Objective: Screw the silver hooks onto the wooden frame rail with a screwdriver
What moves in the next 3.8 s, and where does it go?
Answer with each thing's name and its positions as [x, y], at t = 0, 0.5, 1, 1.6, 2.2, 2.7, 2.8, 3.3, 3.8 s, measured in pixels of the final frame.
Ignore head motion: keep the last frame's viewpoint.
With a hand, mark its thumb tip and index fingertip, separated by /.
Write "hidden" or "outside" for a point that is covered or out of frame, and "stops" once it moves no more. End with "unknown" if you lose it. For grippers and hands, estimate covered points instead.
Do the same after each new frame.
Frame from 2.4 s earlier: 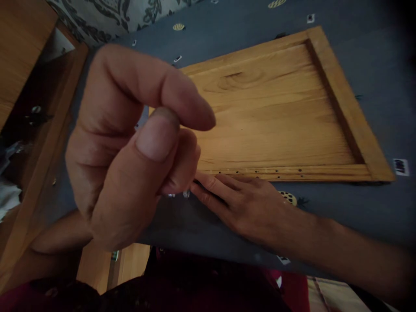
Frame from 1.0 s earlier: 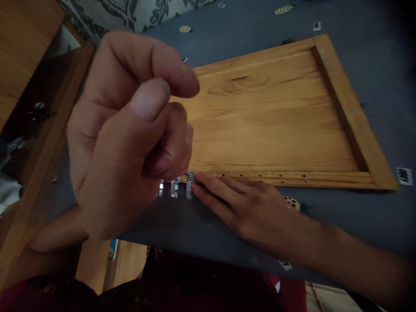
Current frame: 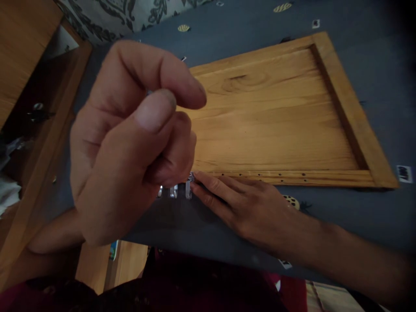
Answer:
yellow-handled screwdriver: hidden hidden [159, 162] hidden hidden [152, 139] [174, 134] [177, 139] [183, 137]
right hand: [221, 196]/[193, 185] [222, 195]/[192, 185] [224, 195]/[193, 185] [221, 195]/[193, 185] [222, 196]/[192, 185] [220, 198]/[193, 185] [216, 203]/[193, 187] stops

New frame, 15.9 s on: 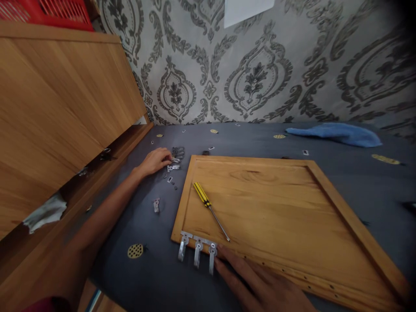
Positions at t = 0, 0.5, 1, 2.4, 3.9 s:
left hand: [172, 163]/[173, 157] [169, 168]/[169, 162] [173, 165]/[173, 160] [164, 216]/[170, 207] [168, 177]/[168, 170]

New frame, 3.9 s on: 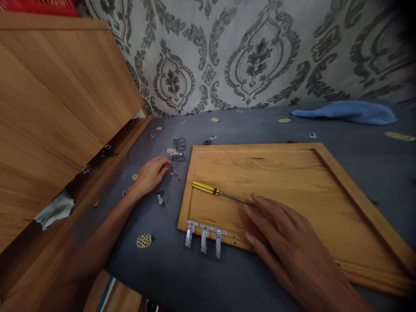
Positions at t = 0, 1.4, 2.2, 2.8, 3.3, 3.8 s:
silver hook: [161, 198] [161, 201] [238, 268] [237, 248] stops
left hand: [171, 170]/[170, 163] [166, 199]/[168, 199] [245, 243]/[236, 250] [230, 277]/[241, 243] [237, 270]/[234, 247] [237, 267]/[236, 246]
right hand: [249, 234]/[244, 210] [252, 239]/[237, 219] [241, 282]/[231, 263] [236, 255]/[243, 285] [235, 253]/[243, 284] [257, 272]/[244, 253]

